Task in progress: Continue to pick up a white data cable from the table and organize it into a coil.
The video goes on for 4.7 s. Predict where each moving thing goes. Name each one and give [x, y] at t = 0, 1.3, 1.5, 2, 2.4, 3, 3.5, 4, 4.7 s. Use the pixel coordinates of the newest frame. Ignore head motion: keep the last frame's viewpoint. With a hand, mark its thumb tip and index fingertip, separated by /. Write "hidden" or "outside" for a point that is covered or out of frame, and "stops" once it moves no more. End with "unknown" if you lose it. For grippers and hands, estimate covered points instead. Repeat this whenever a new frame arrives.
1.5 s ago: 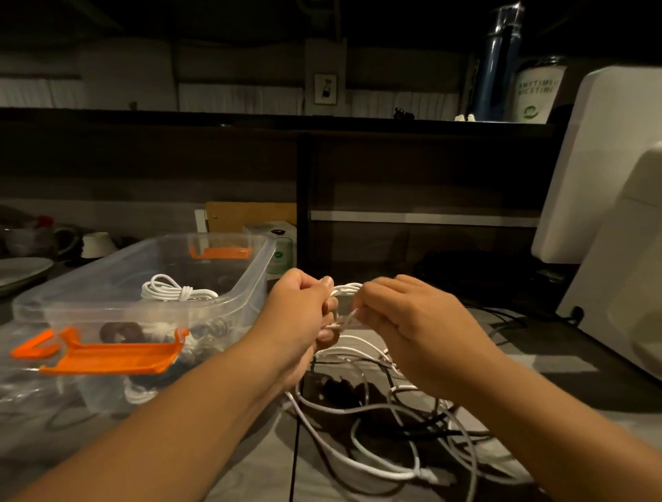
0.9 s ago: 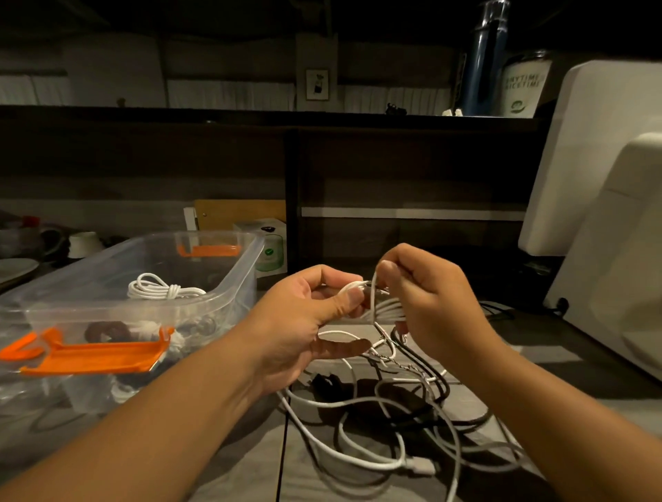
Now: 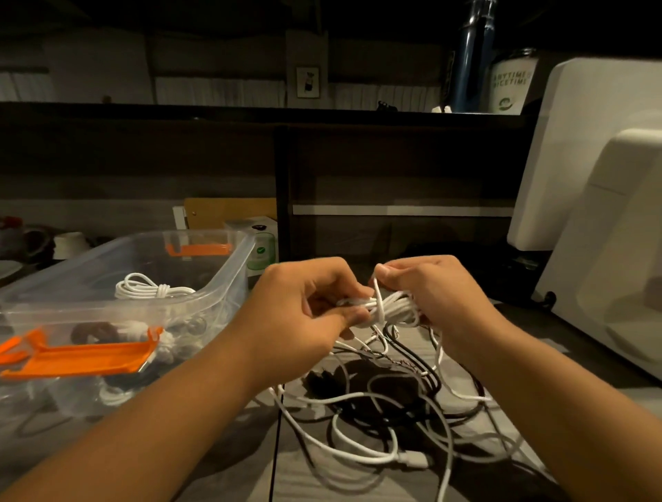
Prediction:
white data cable: [381, 308] [373, 312] [356, 290] [343, 288] [363, 316] [351, 291] [350, 313] [358, 320] [334, 274]
left hand: [361, 315]/[370, 302] [350, 311]/[354, 298] [338, 292]/[338, 277] [333, 285]/[331, 275] [348, 311]/[361, 305] [329, 289]/[346, 269] [336, 302]/[354, 297] [367, 332]/[363, 301] [331, 278]/[340, 261]
right hand: [375, 270]/[368, 285] [369, 298]/[357, 316] [353, 306]/[355, 329] [348, 296]/[342, 305] [363, 284]/[353, 289] [355, 309]/[349, 324] [359, 287]/[356, 295] [355, 292]/[359, 305] [348, 298]/[337, 303]

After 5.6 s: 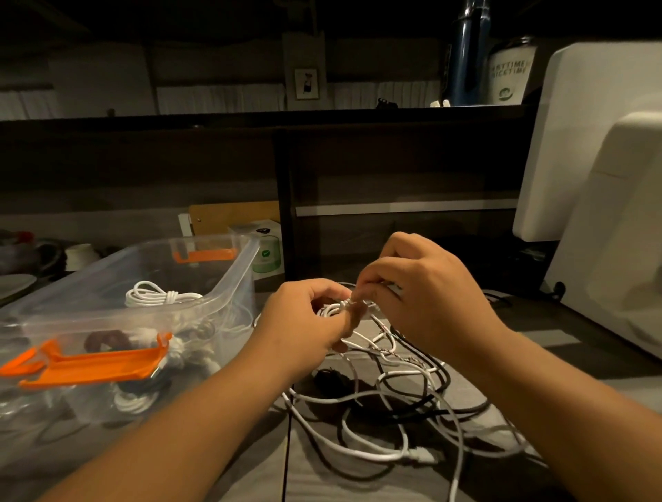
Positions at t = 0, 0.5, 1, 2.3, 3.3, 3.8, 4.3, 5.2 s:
white data cable: [344, 307] [330, 290] [326, 280] [349, 287] [334, 283] [340, 285] [339, 295] [319, 199]
left hand: [367, 306]/[362, 299] [358, 287]/[340, 287] [351, 279]/[335, 271] [362, 297]/[364, 265] [329, 279]/[349, 292] [334, 283]/[345, 285] [351, 302]/[335, 287] [297, 193]/[300, 190]
right hand: [360, 287]/[359, 288] [352, 288]/[347, 285] [352, 282]/[361, 284] [362, 271]/[366, 271] [363, 306]/[349, 299] [358, 305]/[357, 285] [354, 287]/[348, 273] [345, 188]/[347, 190]

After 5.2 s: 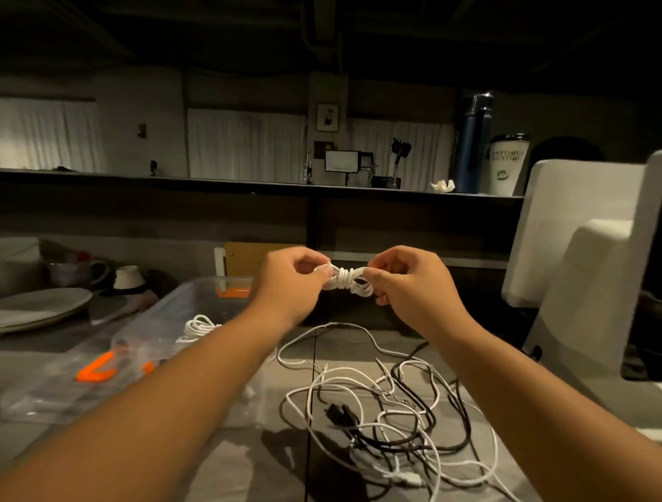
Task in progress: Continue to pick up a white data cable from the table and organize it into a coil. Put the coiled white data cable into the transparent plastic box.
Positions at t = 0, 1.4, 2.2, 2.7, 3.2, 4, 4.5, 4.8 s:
white data cable: [348, 279] [218, 336] stops
white data cable: [378, 388] [378, 388] [401, 403] [395, 384] [356, 322] [364, 335] [334, 364] [334, 360]
left hand: [329, 265]/[332, 263] [289, 310]/[283, 304] [394, 437]/[404, 444] [387, 334]/[387, 395] [342, 321]/[333, 305] [337, 321]/[349, 332] [322, 300]/[350, 313] [329, 307]/[350, 324]
right hand: [365, 267]/[367, 269] [269, 298]/[273, 300] [441, 443]/[404, 441] [402, 372]/[401, 367] [372, 328]/[376, 337] [392, 330]/[377, 330] [333, 381]/[355, 398] [341, 355]/[346, 381]

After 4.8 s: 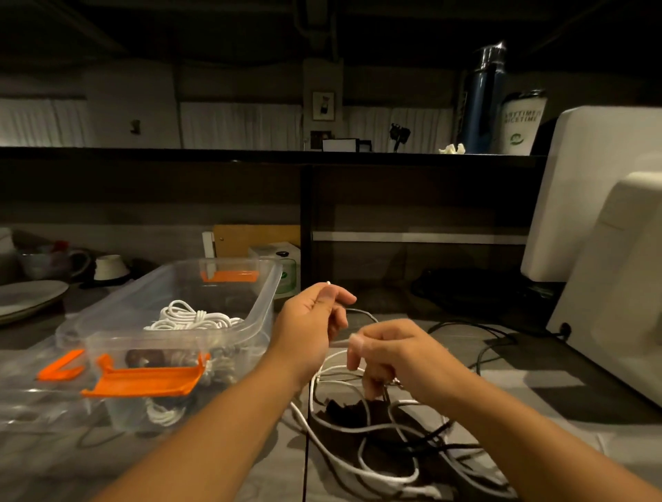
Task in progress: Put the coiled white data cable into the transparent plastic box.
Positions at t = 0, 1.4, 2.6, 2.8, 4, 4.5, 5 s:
white data cable: [336, 347] [327, 316] [369, 332] [368, 326] [355, 318] [335, 306] [363, 321]
left hand: [327, 285]/[352, 304] [366, 279]/[362, 273] [368, 328]/[368, 365] [360, 318]/[361, 351] [343, 270]/[392, 322] [361, 283]/[368, 280] [404, 343]/[383, 338]
right hand: [344, 339]/[350, 369] [332, 380]/[323, 378] [382, 315]/[377, 319] [396, 311]/[389, 324] [373, 320]/[370, 340] [338, 359]/[332, 379] [386, 303]/[394, 323]

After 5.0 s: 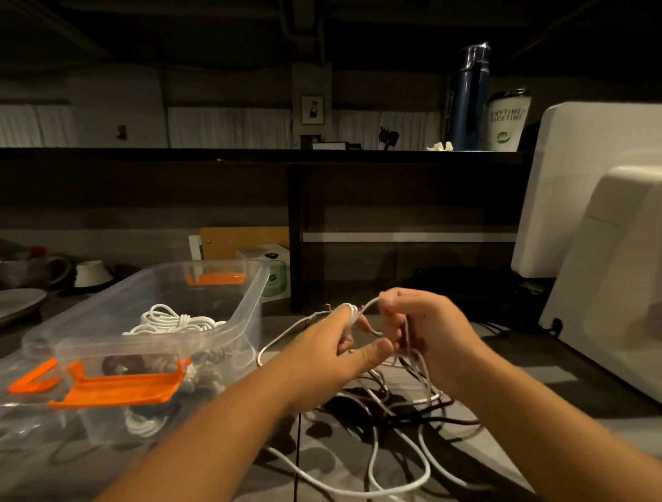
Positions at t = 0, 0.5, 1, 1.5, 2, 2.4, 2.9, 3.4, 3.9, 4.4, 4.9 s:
white data cable: [354, 321] [346, 304] [337, 302] [364, 329] [332, 293] [334, 294] [328, 306] [345, 319] [337, 317] [342, 314] [334, 318]
left hand: [397, 342]/[375, 338] [358, 326]/[389, 305] [391, 326]/[363, 291] [404, 347]/[372, 357] [348, 291]/[376, 277] [388, 304]/[361, 264] [349, 292]/[354, 298] [337, 331]/[364, 324] [347, 321]/[359, 318] [345, 309]/[355, 313] [319, 306]/[324, 321]
right hand: [377, 301]/[385, 321] [347, 327]/[343, 352] [329, 382]/[324, 374] [389, 294]/[382, 292] [330, 367]/[324, 366] [323, 377]/[323, 368] [360, 325]/[359, 331] [363, 322]/[361, 347] [336, 330]/[343, 338] [372, 313]/[357, 331] [361, 348]/[335, 334]

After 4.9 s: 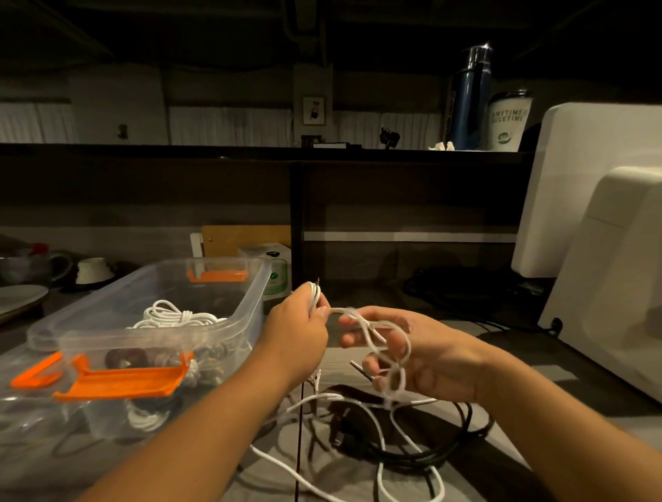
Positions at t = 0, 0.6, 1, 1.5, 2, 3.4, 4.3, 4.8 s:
white data cable: [336, 315] [361, 314] [320, 266] [345, 283] [319, 278] [312, 289] [350, 309] [353, 337]
left hand: [321, 303]/[326, 317] [358, 296]/[357, 330] [313, 241]/[360, 237] [355, 277]/[387, 268] [356, 279]/[346, 255] [326, 260]/[345, 266] [360, 305]/[356, 332] [350, 304]/[350, 336]
right hand: [363, 343]/[336, 330] [402, 299]/[402, 330] [364, 365]/[372, 360] [345, 331]/[341, 282] [323, 356]/[320, 374] [318, 364]/[319, 373] [362, 304]/[342, 262] [349, 312]/[336, 318]

